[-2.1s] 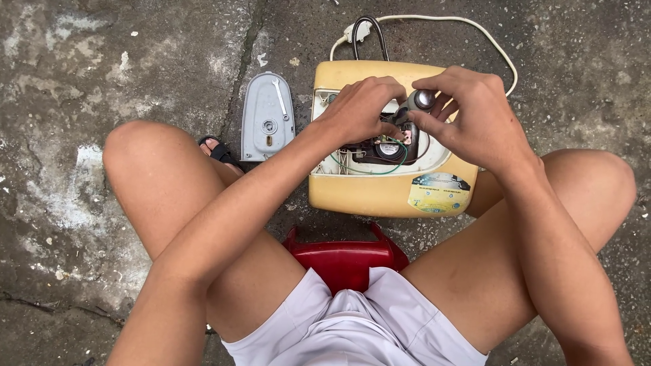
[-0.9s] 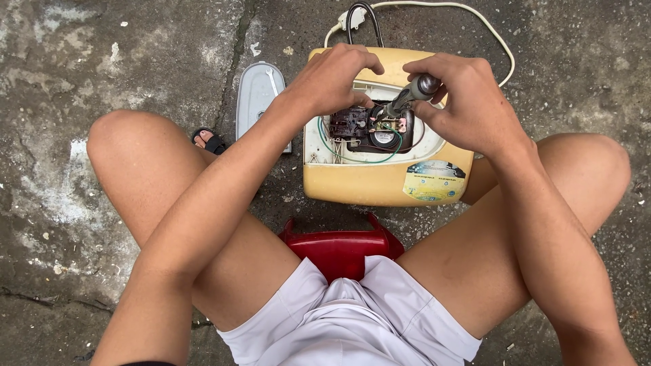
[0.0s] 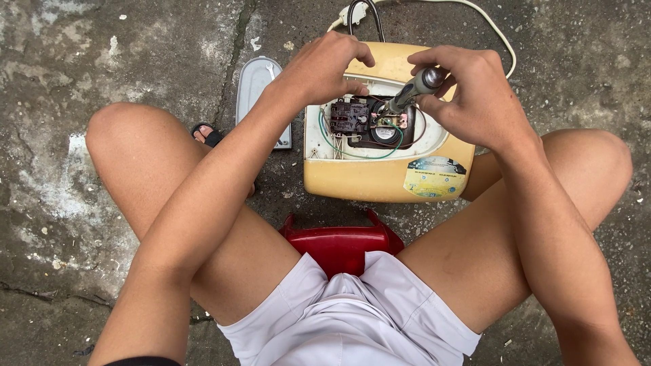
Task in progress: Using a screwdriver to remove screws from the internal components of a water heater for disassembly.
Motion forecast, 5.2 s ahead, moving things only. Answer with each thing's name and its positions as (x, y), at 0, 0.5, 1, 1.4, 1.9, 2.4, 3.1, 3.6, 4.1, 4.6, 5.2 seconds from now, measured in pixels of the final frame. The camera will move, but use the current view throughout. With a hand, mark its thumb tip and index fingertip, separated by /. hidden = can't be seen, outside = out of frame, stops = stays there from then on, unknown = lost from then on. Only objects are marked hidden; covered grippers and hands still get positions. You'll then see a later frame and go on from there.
gray and navy screwdriver handle: (419, 86) (424, 83) (425, 82) (428, 78) (437, 80) (454, 68) (473, 55) (445, 58) (448, 54) (451, 44) (468, 33)
double-ended metal screwdriver shaft: (382, 113) (388, 108) (390, 105) (393, 102) (398, 102) (396, 96) (400, 81) (373, 85) (362, 92) (362, 86) (367, 98)
small black plastic clamp: hidden hidden hidden hidden hidden (373, 92) (265, 133) (273, 137) stops
left hand: (365, 98)/(370, 65) (365, 138)/(370, 110) (365, 133)/(371, 105) (370, 133)/(375, 103) (373, 131)/(373, 105) (376, 110)/(359, 93) (272, 137)/(261, 140) (239, 64)/(243, 59) (343, 113)/(343, 89) (347, 110)/(343, 96) (329, 111)/(327, 108)
right hand: (426, 98)/(410, 65) (429, 94)/(414, 61) (432, 95)/(418, 57) (432, 97)/(425, 51) (442, 92)/(440, 42) (466, 71)/(471, 26) (485, 54)/(504, 10) (455, 52)/(480, 6) (470, 44)/outside (475, 33)/outside (497, 18)/outside

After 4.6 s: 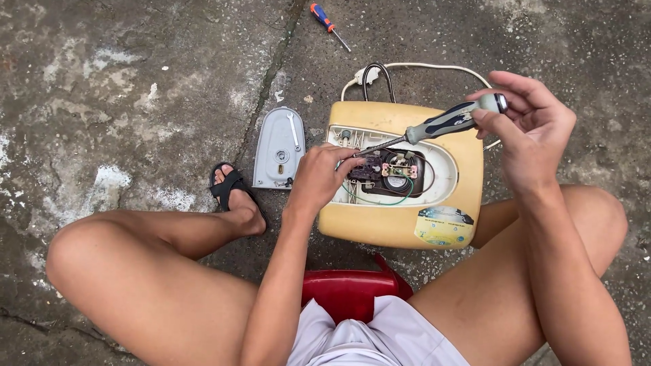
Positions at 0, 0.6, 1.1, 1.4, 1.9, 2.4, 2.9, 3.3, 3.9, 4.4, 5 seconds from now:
gray and navy screwdriver handle: (456, 119) (469, 111) (476, 132) (450, 154) (448, 162) (448, 159) (495, 147) (486, 154) (473, 164) (426, 181) (498, 124)
double-ended metal screwdriver shaft: (378, 146) (379, 154) (385, 138) (400, 96) (436, 121) (444, 116) (500, 102) (487, 109) (469, 117) (424, 131) (425, 153)
left hand: (363, 165)/(360, 153) (345, 163)/(343, 160) (350, 152)/(348, 146) (354, 143)/(364, 144) (377, 159)/(379, 150) (370, 158)/(371, 153) (286, 175)/(291, 179) (291, 182)/(293, 191) (318, 113)/(307, 91) (379, 161)/(386, 153) (395, 175)/(390, 191)
right hand: (476, 113)/(492, 80) (493, 102)/(505, 77) (490, 91)/(472, 94) (447, 87)/(425, 113) (437, 97)/(422, 120) (447, 91)/(432, 115) (507, 78)/(487, 100) (488, 83)/(475, 107) (461, 95)/(449, 117) (404, 129)/(393, 142) (532, 82)/(517, 91)

